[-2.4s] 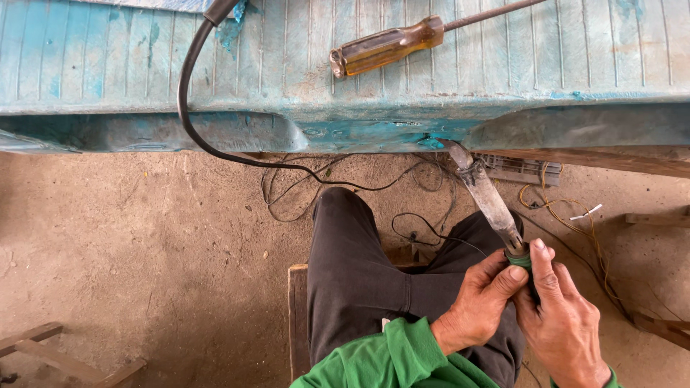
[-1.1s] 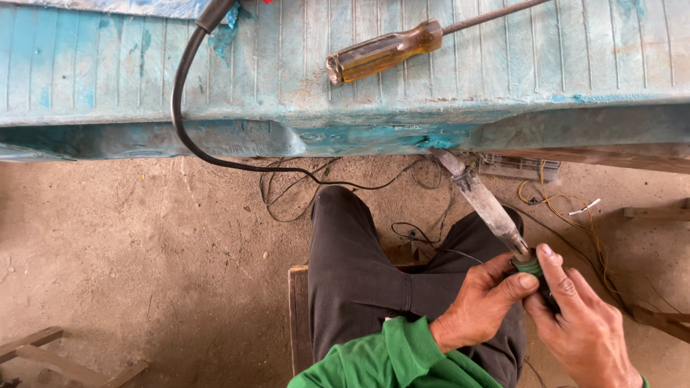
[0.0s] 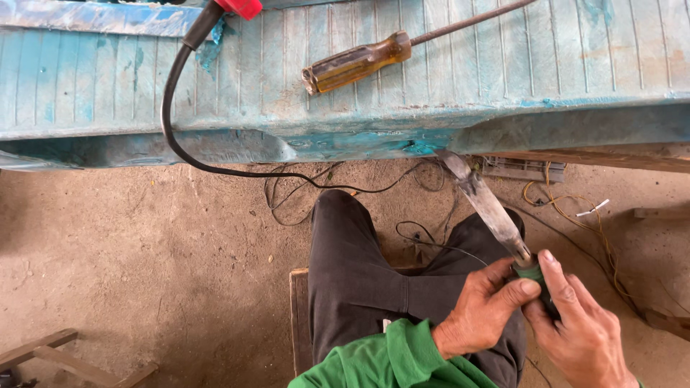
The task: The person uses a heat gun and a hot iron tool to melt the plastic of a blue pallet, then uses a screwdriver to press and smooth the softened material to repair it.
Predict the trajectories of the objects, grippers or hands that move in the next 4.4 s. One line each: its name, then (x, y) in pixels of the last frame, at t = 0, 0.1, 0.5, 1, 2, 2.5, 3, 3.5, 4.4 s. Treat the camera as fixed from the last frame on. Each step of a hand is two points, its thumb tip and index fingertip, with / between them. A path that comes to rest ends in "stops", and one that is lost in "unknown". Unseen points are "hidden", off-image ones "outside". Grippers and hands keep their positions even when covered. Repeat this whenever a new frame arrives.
soldering iron with green and black handle: (516, 248) (517, 250) (515, 243) (513, 242) (497, 243) (504, 246) (501, 240) (494, 245) (493, 244)
left hand: (531, 283)/(543, 269) (530, 284)/(541, 269) (530, 278)/(540, 271) (526, 277)/(537, 266) (512, 275)/(521, 271) (519, 278)/(524, 271) (515, 273)/(522, 265) (508, 276)/(514, 269) (505, 276)/(510, 273)
right hand: (530, 299)/(548, 251) (528, 299)/(548, 251) (528, 292)/(548, 246) (525, 291)/(544, 244) (507, 293)/(524, 243) (511, 293)/(530, 248) (511, 289)/(527, 239) (503, 290)/(518, 246) (498, 293)/(520, 247)

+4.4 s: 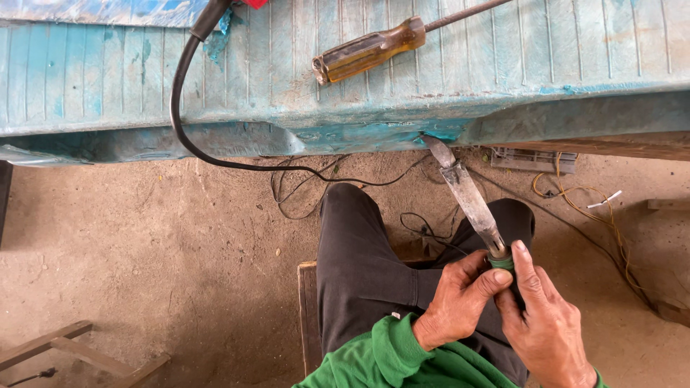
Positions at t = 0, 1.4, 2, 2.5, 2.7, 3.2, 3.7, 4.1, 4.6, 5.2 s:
soldering iron with green and black handle: (493, 239) (480, 267) (483, 284) (469, 271) (467, 269) (466, 270) (459, 269) (454, 272) (452, 277) (445, 272)
left hand: (504, 272)/(512, 268) (487, 299)/(488, 289) (502, 323)/(510, 288) (457, 240)/(455, 233) (452, 251)/(461, 253) (442, 218)/(440, 209) (527, 157)/(555, 120) (562, 152)/(620, 77) (522, 151)/(584, 75) (535, 154)/(577, 70)
right hand: (502, 290)/(521, 241) (471, 314)/(490, 276) (462, 341)/(468, 308) (479, 304)/(479, 279) (475, 303)/(478, 277) (474, 302)/(473, 276) (475, 303)/(462, 275) (470, 306)/(459, 276) (469, 311)/(457, 283) (468, 298)/(444, 288)

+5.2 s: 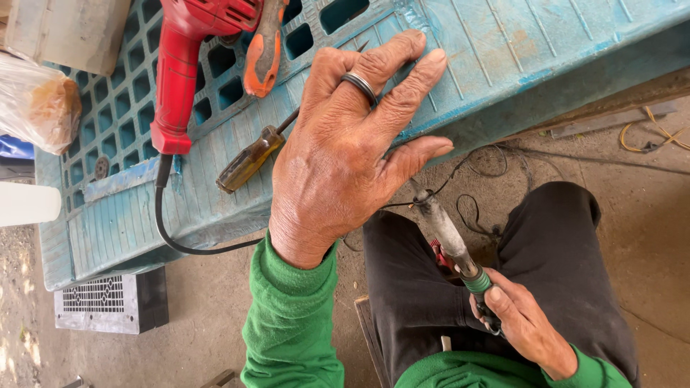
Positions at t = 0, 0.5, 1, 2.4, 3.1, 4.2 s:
soldering iron with green and black handle: (465, 263) (463, 274) (455, 262) (480, 271) (465, 272) (472, 271)
left hand: (441, 154)/(435, 62) (445, 157)/(432, 66) (449, 165)/(442, 67) (445, 167)/(438, 74) (448, 171)/(441, 81) (445, 174)/(445, 85)
right hand: (488, 291)/(467, 280) (482, 308)/(465, 278) (472, 296)/(458, 264) (509, 299)/(477, 283) (505, 291)/(457, 282) (515, 291)/(483, 297)

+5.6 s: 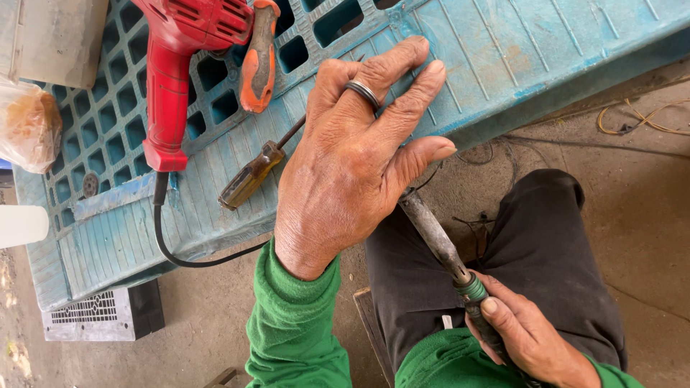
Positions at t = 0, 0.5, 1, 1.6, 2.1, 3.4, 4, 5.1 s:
soldering iron with green and black handle: (457, 269) (443, 273) (437, 274) (460, 271) (480, 259) (460, 278) (443, 283) (487, 254)
left hand: (453, 158)/(439, 70) (446, 154)/(428, 68) (447, 150)/(429, 66) (449, 156)/(434, 68) (448, 160)/(446, 66) (377, 167)/(379, 145) (363, 175)/(364, 166) (363, 179)/(361, 169)
right hand: (487, 301)/(457, 276) (467, 308)/(442, 274) (458, 310)/(438, 278) (489, 304)/(460, 280) (515, 280)/(489, 271) (486, 309)/(460, 285) (457, 312)/(441, 286) (518, 289)/(512, 269)

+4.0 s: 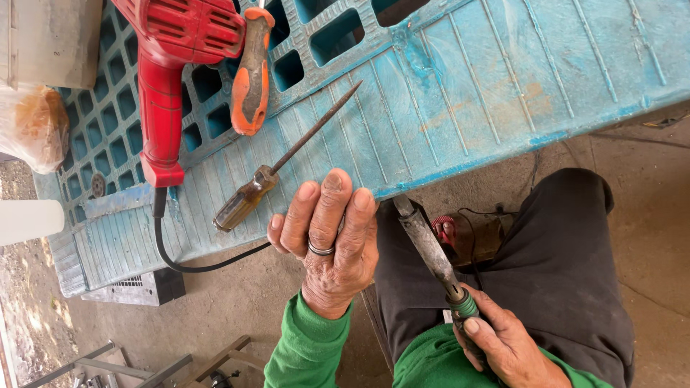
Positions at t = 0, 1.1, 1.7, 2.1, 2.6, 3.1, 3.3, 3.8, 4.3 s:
soldering iron with green and black handle: (453, 287) (499, 258) (489, 258) (481, 268) (465, 278) (465, 276) (470, 269) (464, 264) (447, 272)
left hand: (367, 193)/(368, 194) (368, 197)/(365, 195) (366, 199)/(355, 193) (359, 195)/(353, 189) (355, 192)/(350, 185) (352, 194)/(349, 183) (351, 195)/(349, 184) (349, 192)/(347, 183) (342, 194)/(341, 174)
right hand: (468, 319)/(451, 289) (533, 298)/(526, 272) (520, 290)/(511, 269) (519, 291)/(490, 282) (497, 306)/(468, 292) (495, 306)/(468, 288) (502, 303)/(475, 280) (493, 294)/(467, 270) (472, 305)/(445, 277)

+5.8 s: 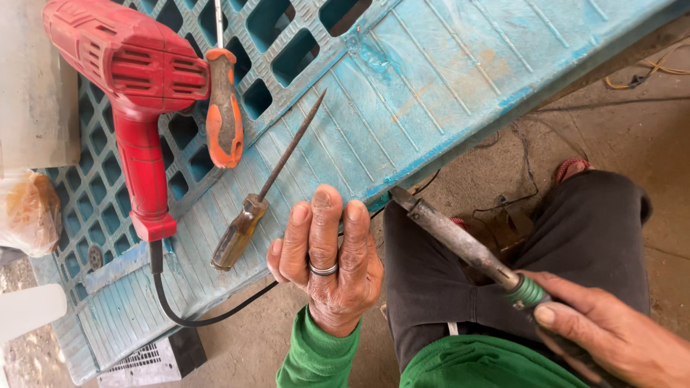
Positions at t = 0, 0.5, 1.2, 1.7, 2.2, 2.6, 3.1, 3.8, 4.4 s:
soldering iron with green and black handle: (501, 275) (504, 296) (505, 291) (511, 270) (508, 273) (504, 275) (492, 290) (445, 273) (481, 268)
left hand: (359, 216)/(357, 203) (358, 220)/(359, 208) (366, 226)/(365, 210) (364, 222)/(363, 208) (362, 224)/(364, 206) (359, 223)/(364, 203) (353, 222)/(357, 203) (362, 243)/(359, 225) (497, 293)/(510, 264)
right hand: (540, 309)/(515, 282) (546, 331)/(523, 307) (546, 333)/(522, 307) (541, 322)/(539, 280) (548, 293)/(532, 290) (556, 298)/(519, 283) (535, 311)/(501, 299) (454, 309)/(447, 272) (487, 304)/(491, 265)

